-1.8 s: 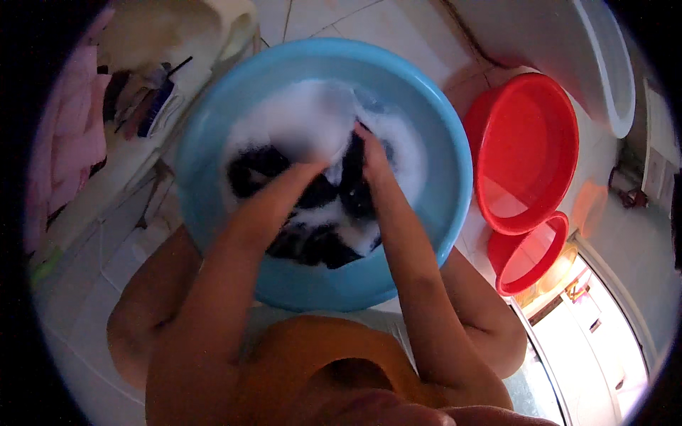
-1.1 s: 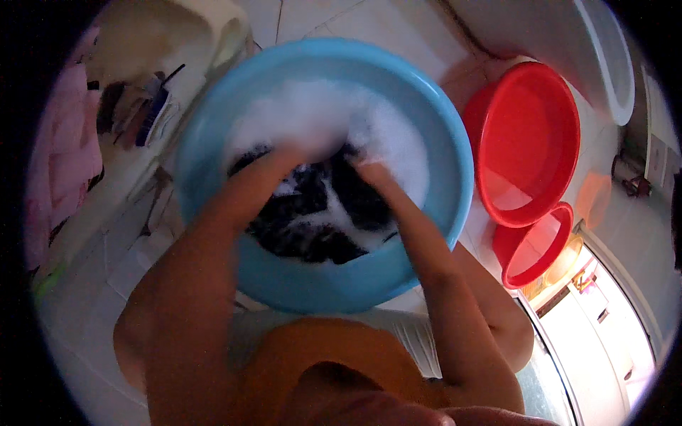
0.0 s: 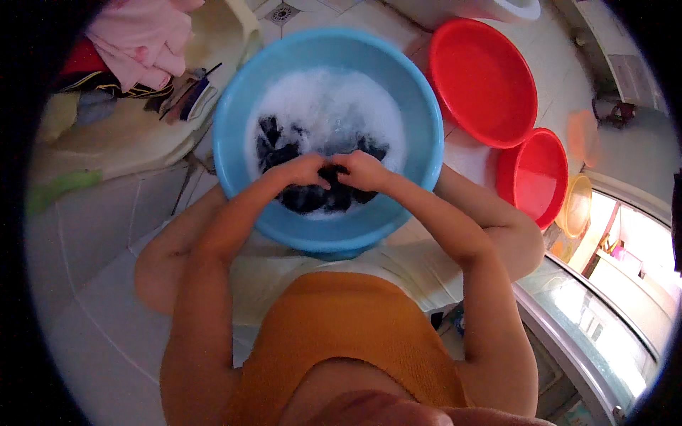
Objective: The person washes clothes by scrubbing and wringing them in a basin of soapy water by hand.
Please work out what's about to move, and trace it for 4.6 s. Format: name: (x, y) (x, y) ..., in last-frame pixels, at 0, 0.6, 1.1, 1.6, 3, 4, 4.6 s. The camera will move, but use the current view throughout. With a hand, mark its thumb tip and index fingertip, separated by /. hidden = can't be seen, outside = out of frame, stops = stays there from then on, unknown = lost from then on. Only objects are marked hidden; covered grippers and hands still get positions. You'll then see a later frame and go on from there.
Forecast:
black wet garment: (323, 176) (319, 145) (307, 183) (321, 152) (310, 158) (311, 147) (313, 162)
left hand: (324, 185)/(328, 168) (287, 90)/(286, 90) (317, 127)/(314, 113) (320, 103)/(311, 102) (372, 110)/(359, 98) (374, 117)/(369, 113) (316, 151)/(326, 141)
right hand: (339, 180)/(334, 168) (377, 124)/(377, 114) (339, 129)/(342, 121) (371, 102)/(370, 106) (345, 117)/(349, 111) (354, 101)/(344, 103) (329, 163)/(321, 149)

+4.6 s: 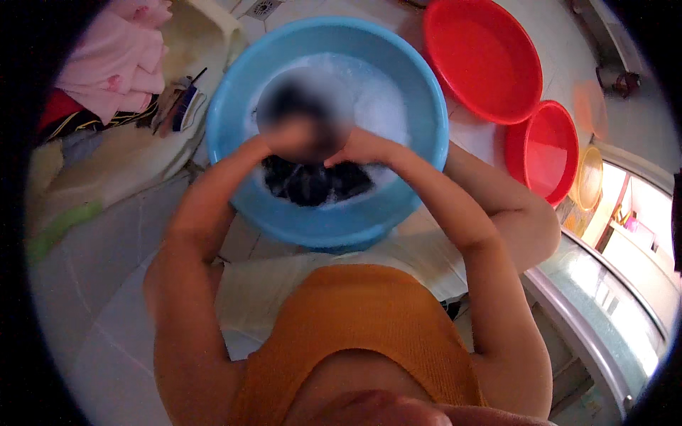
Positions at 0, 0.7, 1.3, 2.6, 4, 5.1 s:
black wet garment: (311, 158) (301, 145) (322, 175) (337, 157) (337, 180) (333, 163)
left hand: (314, 146)/(322, 135) (235, 120)/(243, 119) (266, 163)/(282, 162) (352, 106)/(349, 104) (296, 194)/(289, 175) (347, 120)/(334, 115)
right hand: (328, 156)/(319, 143) (350, 134)/(349, 138) (386, 148)/(392, 157) (356, 111)/(348, 119) (368, 188)/(365, 183) (344, 108)/(334, 119)

